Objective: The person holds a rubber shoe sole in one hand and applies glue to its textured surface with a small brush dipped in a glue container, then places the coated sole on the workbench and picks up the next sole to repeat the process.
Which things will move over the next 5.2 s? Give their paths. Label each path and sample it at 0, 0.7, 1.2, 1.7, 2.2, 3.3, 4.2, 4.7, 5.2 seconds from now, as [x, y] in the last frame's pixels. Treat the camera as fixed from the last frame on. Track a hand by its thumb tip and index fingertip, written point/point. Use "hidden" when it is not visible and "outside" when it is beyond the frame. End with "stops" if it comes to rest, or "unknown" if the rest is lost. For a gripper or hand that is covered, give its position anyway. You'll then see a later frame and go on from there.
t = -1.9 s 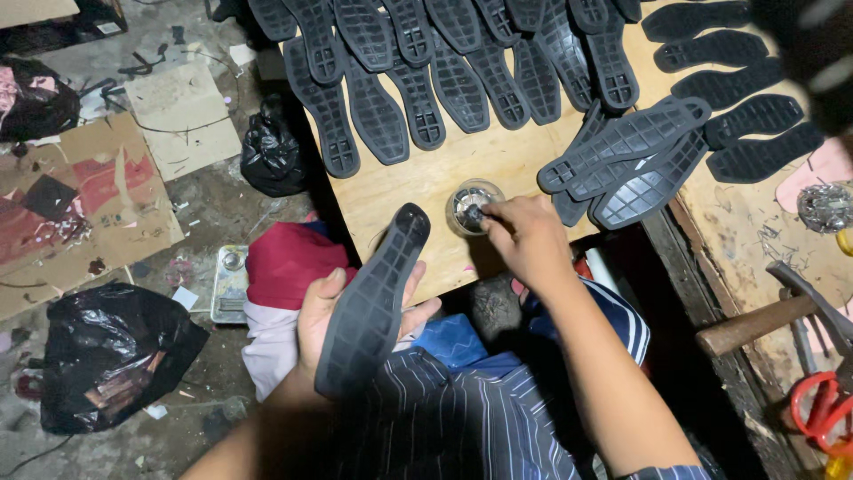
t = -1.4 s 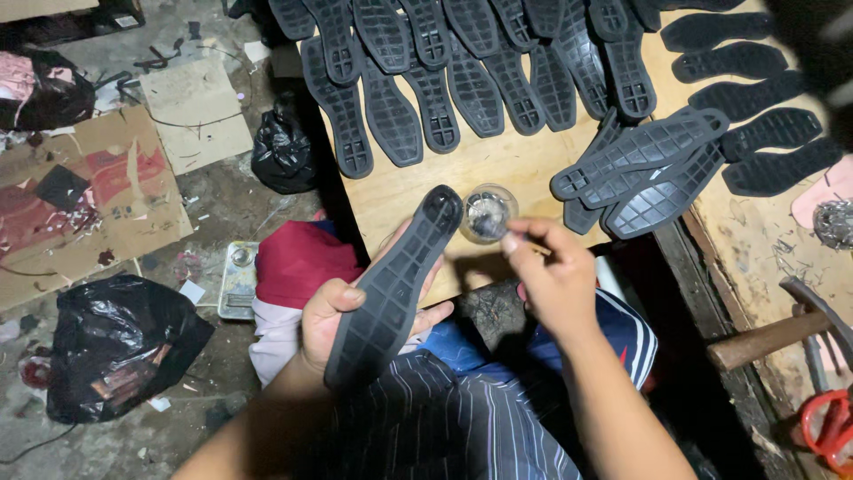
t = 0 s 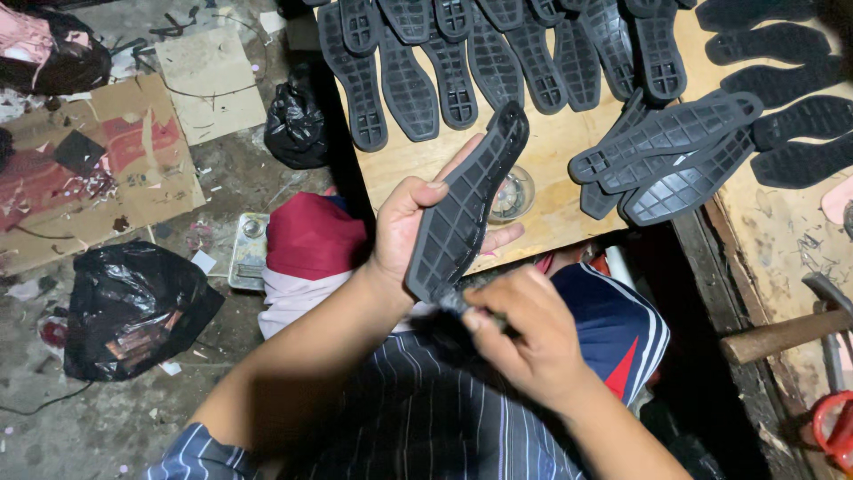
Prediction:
black rubber shoe sole: [467, 204] [477, 232] [485, 246] [473, 256] [460, 278] [462, 262] [459, 203] [450, 195] [464, 234]
small glue brush: [475, 312] [471, 306] [498, 268] [472, 298] [535, 233] [489, 267] [454, 314] [455, 323] [487, 247]
left hand: [435, 189]/[487, 139] [466, 203]/[504, 166] [455, 198]/[514, 181] [429, 208]/[506, 196] [432, 235]/[496, 220] [430, 211]/[503, 205] [400, 152]/[467, 128] [367, 150]/[477, 138] [412, 183]/[497, 183]
right hand: [476, 311]/[482, 292] [465, 317]/[468, 293] [478, 293]/[485, 270] [475, 284]/[484, 264] [519, 250]/[530, 233] [481, 271]/[491, 252] [445, 322]/[449, 298] [463, 324]/[467, 294] [471, 283]/[474, 258]

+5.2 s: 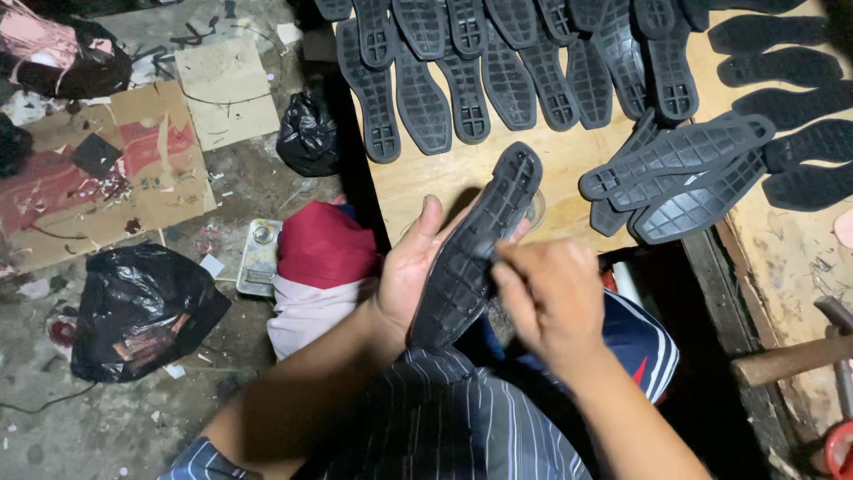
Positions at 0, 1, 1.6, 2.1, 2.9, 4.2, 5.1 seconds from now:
black rubber shoe sole: [475, 248] [443, 289] [431, 297] [424, 289] [440, 276] [462, 199] [380, 101]
small glue brush: [498, 261] [564, 238] [543, 242] [508, 284] [493, 299] [480, 321] [632, 315]
left hand: [425, 195]/[508, 198] [413, 259]/[482, 232] [408, 277]/[476, 247] [391, 262]/[462, 230] [397, 266]/[472, 228] [430, 188]/[473, 134] [373, 84]/[357, 55]
right hand: [481, 297]/[485, 273] [529, 261]/[538, 242] [528, 252]/[539, 234] [515, 281]/[524, 260] [495, 294]/[502, 270] [460, 344]/[465, 318] [627, 315]/[638, 307]

